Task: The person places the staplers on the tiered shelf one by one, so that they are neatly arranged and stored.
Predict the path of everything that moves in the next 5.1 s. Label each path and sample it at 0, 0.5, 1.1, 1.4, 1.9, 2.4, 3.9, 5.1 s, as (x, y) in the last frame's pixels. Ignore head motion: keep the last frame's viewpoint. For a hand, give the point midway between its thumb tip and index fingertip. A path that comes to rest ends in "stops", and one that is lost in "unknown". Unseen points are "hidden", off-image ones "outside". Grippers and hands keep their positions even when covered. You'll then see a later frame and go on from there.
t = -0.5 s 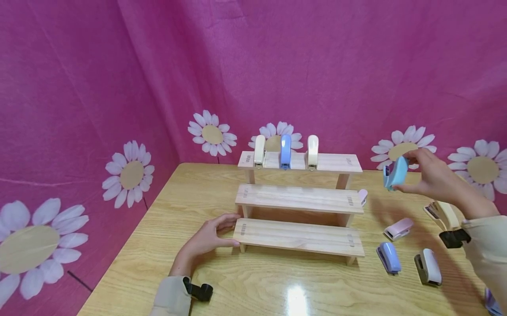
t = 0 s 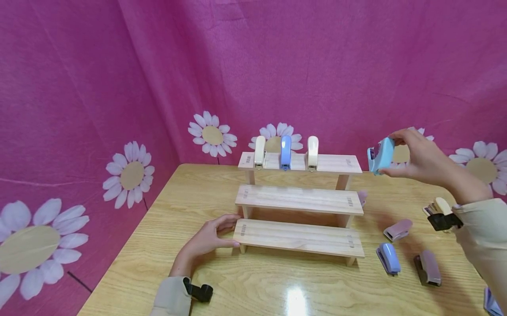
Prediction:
teal stapler: (382, 155) (357, 151) (342, 155) stops
right hand: (383, 158) (359, 151) (342, 153) (340, 153) (340, 154) (374, 159) (434, 207) (439, 210)

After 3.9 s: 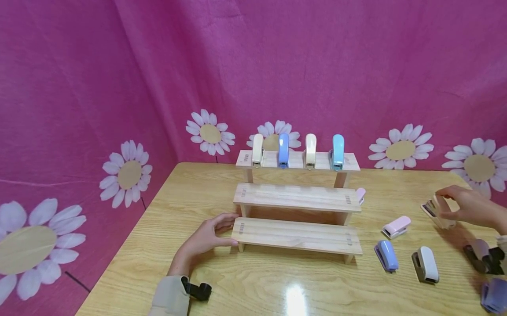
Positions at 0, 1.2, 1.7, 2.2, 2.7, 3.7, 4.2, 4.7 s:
cream stapler: (439, 211) (437, 212) (439, 213) (435, 204) (417, 193) (352, 190) (313, 188) (280, 189)
right hand: (432, 204) (437, 207) (436, 213) (435, 205) (419, 195) (357, 190) (318, 186) (284, 188)

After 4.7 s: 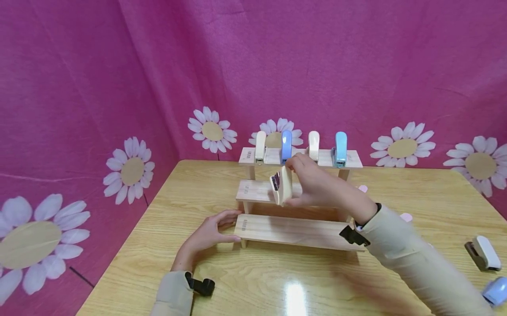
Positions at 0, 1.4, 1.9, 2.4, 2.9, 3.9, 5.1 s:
cream stapler: (283, 186) (258, 184) stops
right hand: (288, 185) (262, 185) (261, 185) (269, 179) (333, 179) (417, 233) (422, 252)

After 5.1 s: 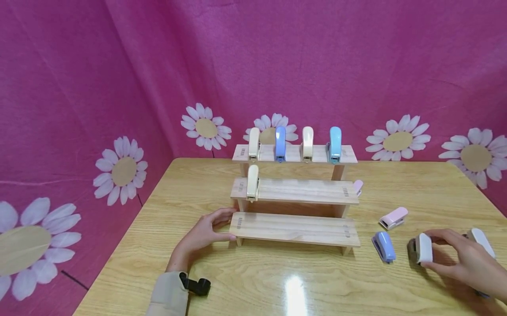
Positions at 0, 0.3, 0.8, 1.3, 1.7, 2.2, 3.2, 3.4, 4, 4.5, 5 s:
white and grey stapler: (421, 250) (410, 235) (379, 210) (333, 194) (306, 186) (287, 185) (280, 184) stops
right hand: (417, 246) (408, 234) (381, 210) (337, 194) (310, 185) (289, 183) (281, 180) (281, 180) (309, 181) (353, 199) (373, 223)

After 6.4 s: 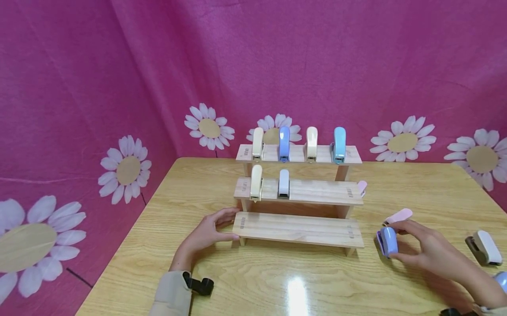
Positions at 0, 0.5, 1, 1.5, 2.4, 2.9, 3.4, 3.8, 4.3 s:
small lavender-blue stapler: (387, 241) (384, 223) (374, 203) (352, 193) (314, 186) stops
right hand: (384, 239) (384, 222) (374, 203) (353, 192) (315, 185) (313, 183) (324, 184) (355, 188) (391, 199)

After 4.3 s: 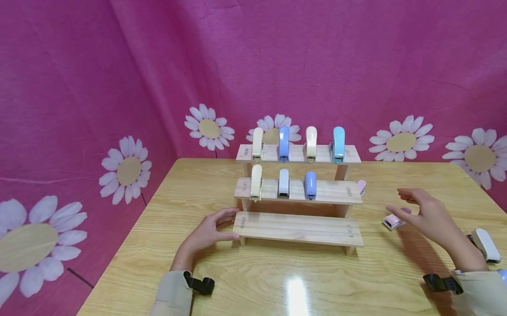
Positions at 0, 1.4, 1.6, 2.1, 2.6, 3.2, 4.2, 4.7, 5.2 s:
small pink stapler: (395, 219) (394, 215) (393, 210) (387, 197) (366, 188) (345, 186) stops
right hand: (390, 198) (391, 212) (391, 208) (388, 197) (369, 188) (347, 184) (338, 182) (346, 182) (365, 180)

